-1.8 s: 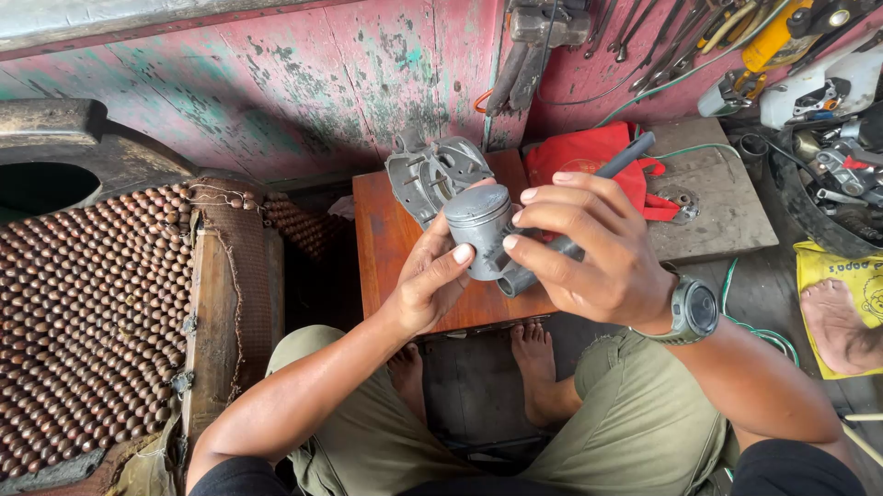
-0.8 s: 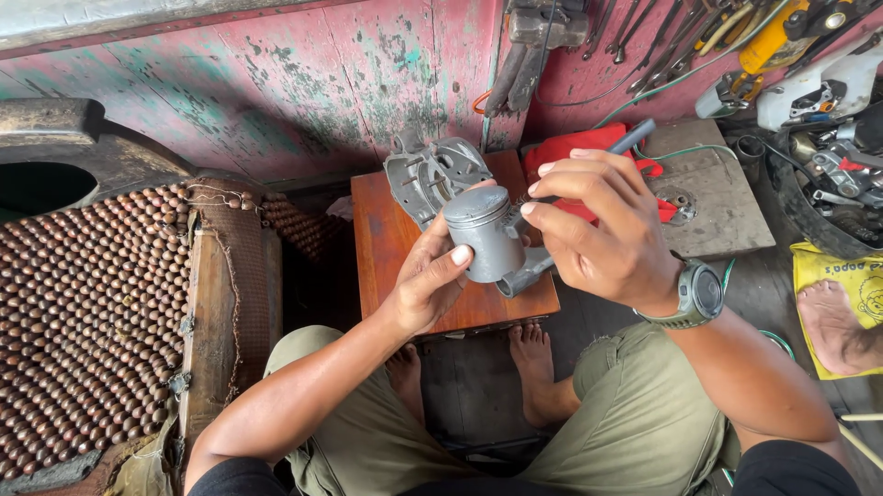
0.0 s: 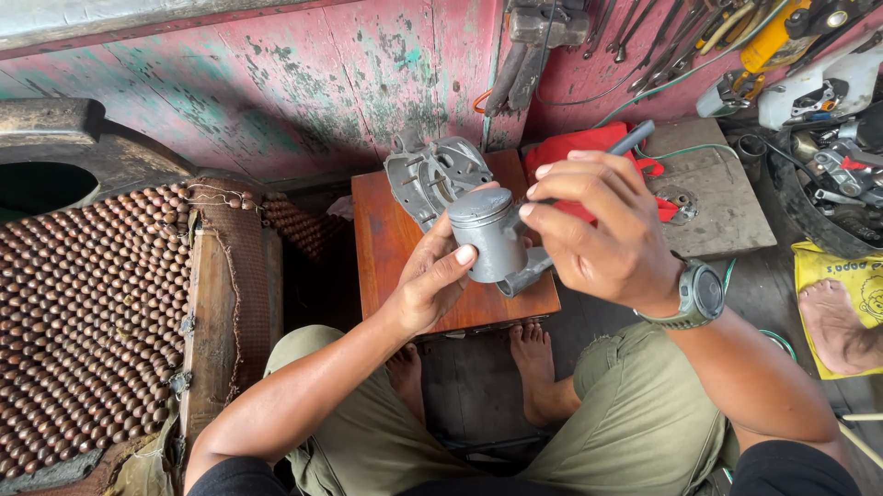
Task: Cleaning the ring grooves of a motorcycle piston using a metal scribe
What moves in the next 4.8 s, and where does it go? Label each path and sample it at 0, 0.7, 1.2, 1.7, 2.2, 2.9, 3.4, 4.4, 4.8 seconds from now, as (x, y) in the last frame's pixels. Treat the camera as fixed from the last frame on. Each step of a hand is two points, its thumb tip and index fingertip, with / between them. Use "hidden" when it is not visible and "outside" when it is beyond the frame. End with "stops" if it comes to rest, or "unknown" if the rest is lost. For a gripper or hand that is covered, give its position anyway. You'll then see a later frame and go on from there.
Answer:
metal scribe with gray handle: (590, 168) (599, 186) (593, 180) (584, 168) (575, 167) (586, 168) (567, 170) (589, 174) (579, 171)

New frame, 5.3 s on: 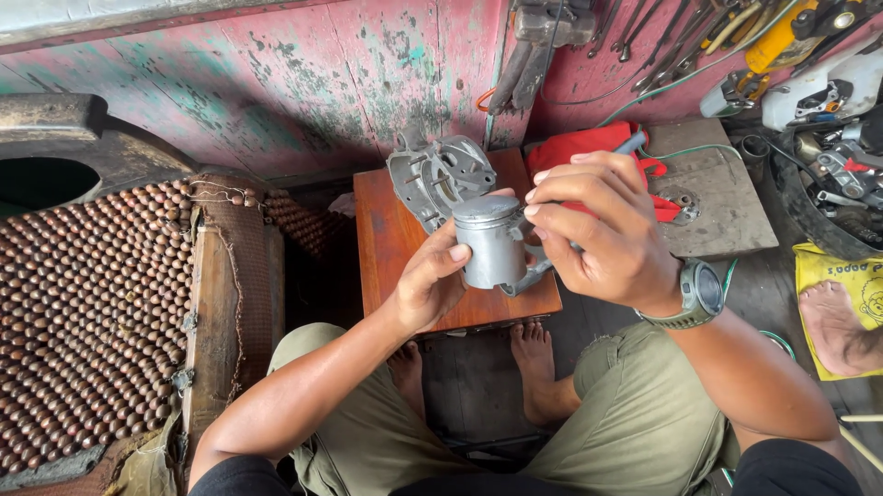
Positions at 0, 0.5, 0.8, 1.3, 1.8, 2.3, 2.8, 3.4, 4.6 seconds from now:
metal scribe with gray handle: (586, 175) (574, 175) (583, 183) (572, 180) (582, 183) (575, 181) (574, 185) (581, 193) (587, 188)
left hand: (466, 252)/(510, 185) (470, 255)/(504, 191) (501, 261)/(508, 195) (507, 259)/(504, 198) (506, 252)/(503, 196) (508, 255)/(495, 197) (502, 244)/(495, 197) (507, 260)/(495, 197) (514, 257)/(492, 211)

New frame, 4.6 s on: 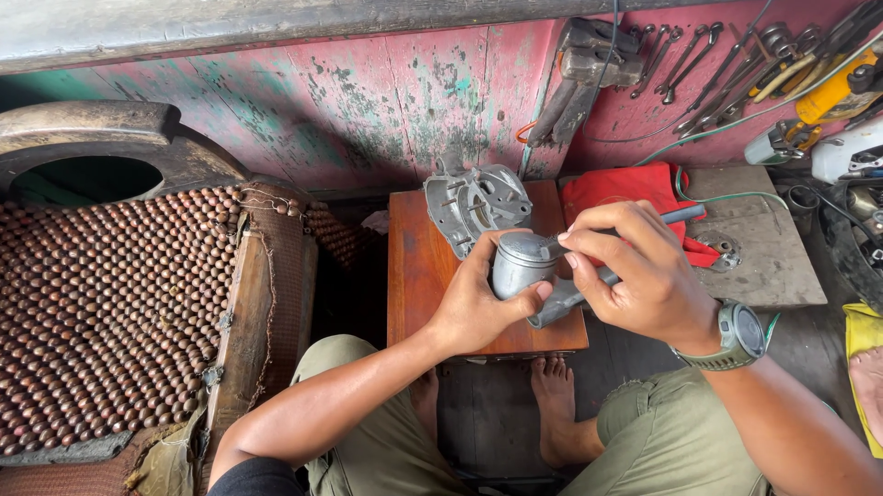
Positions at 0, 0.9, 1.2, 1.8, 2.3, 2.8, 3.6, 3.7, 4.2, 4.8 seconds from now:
left hand: (547, 290)/(528, 243) (540, 282)/(530, 227) (540, 277)/(524, 223) (538, 280)/(532, 225) (537, 278)/(533, 219) (538, 278)/(532, 218) (541, 280)/(534, 218) (540, 279)/(534, 220) (534, 273)/(530, 215) (538, 278)/(535, 221)
right hand: (574, 248)/(567, 239) (564, 260)/(561, 255) (574, 241)/(567, 240) (574, 251)/(565, 251) (586, 238)/(573, 239) (580, 244)/(569, 248) (577, 251)/(560, 249) (578, 251)/(558, 250) (586, 239)/(566, 236) (573, 256)/(554, 253)

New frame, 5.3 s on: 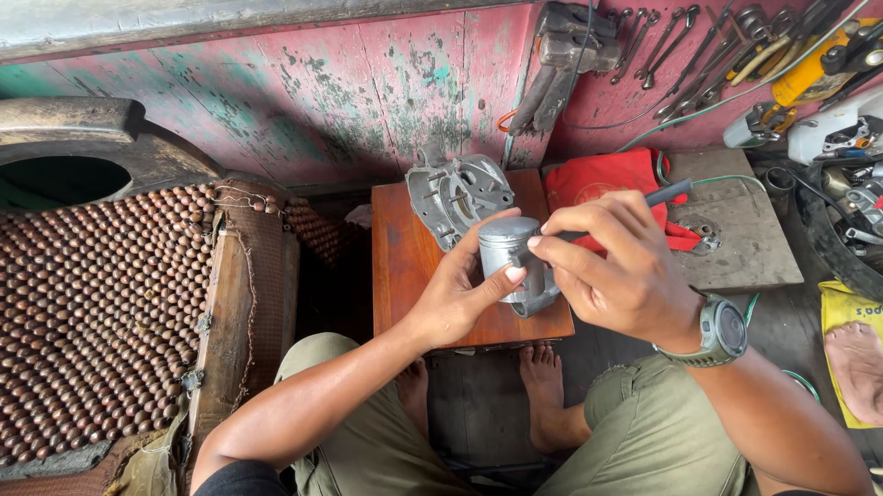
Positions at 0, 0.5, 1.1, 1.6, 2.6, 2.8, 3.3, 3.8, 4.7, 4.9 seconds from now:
metal scribe with gray handle: (614, 216) (615, 202) (612, 210) (612, 201) (612, 214) (609, 202) (610, 215) (608, 212) (614, 197) (606, 207)
right hand: (558, 243)/(537, 244) (571, 230)/(549, 232) (558, 243)/(538, 243) (571, 230)/(549, 232) (558, 242)/(539, 245) (569, 229)/(550, 236) (562, 242)/(539, 244) (557, 242)/(539, 244) (569, 227)/(548, 231) (554, 246)/(534, 247)

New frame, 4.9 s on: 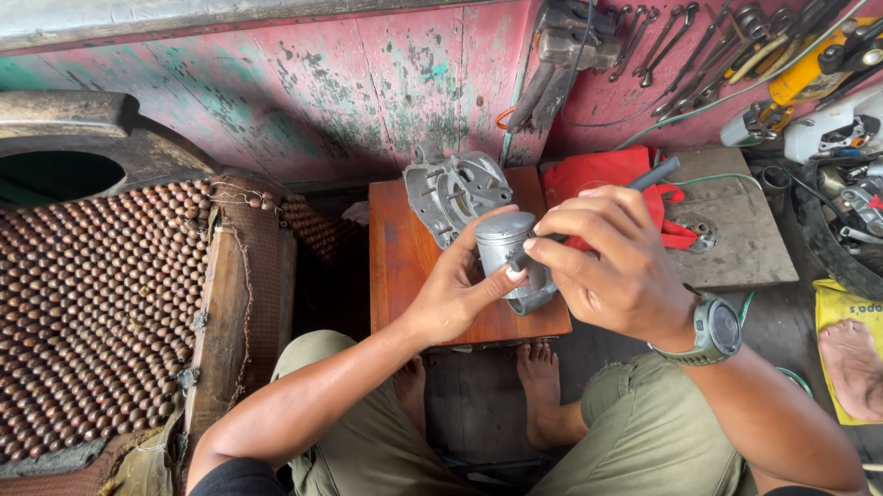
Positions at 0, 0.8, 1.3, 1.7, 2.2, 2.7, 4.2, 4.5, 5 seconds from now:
silver motorcycle piston: (506, 252) (517, 252) (525, 251) (520, 244) (516, 240) (514, 241) stops
metal scribe with gray handle: (607, 204) (617, 198) (620, 193) (615, 181) (609, 172) (609, 181) (600, 186) stops
left hand: (518, 271)/(516, 211) (503, 259)/(512, 204) (519, 266)/(518, 206) (510, 263)/(508, 198) (510, 254)/(507, 197) (512, 257)/(507, 195) (506, 261)/(505, 198) (505, 258)/(504, 199) (498, 256)/(503, 199)
right hand: (554, 243)/(534, 244) (562, 230)/(542, 234) (570, 225)/(555, 229) (567, 213)/(556, 216) (564, 206)/(555, 209) (563, 213)/(550, 217) (567, 209)/(556, 213) (556, 224)/(545, 228) (563, 211)/(553, 215)

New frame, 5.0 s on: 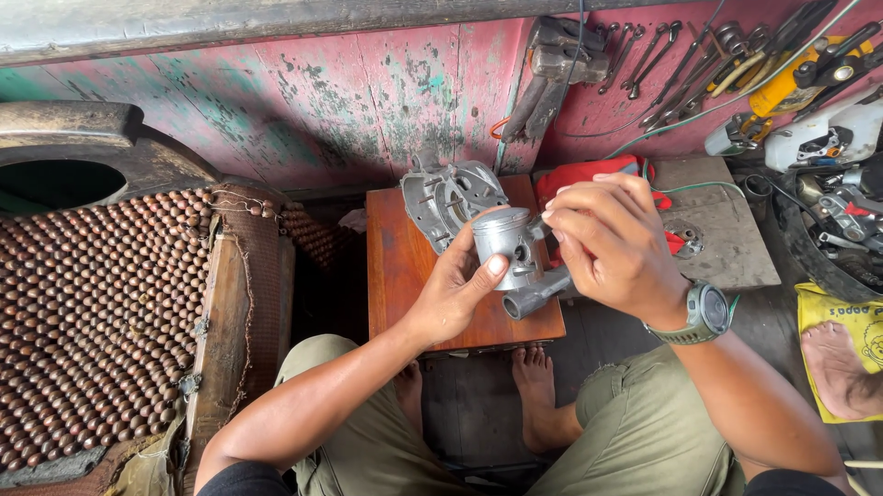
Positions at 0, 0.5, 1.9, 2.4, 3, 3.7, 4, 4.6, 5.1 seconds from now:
right hand: (559, 218)/(549, 222) (558, 221)/(549, 223) (547, 242)/(538, 241) (548, 238)/(539, 238) (554, 228)/(547, 227) (552, 225)/(543, 225) (548, 235)/(536, 237) (551, 234)/(537, 232) (547, 245)/(531, 249)

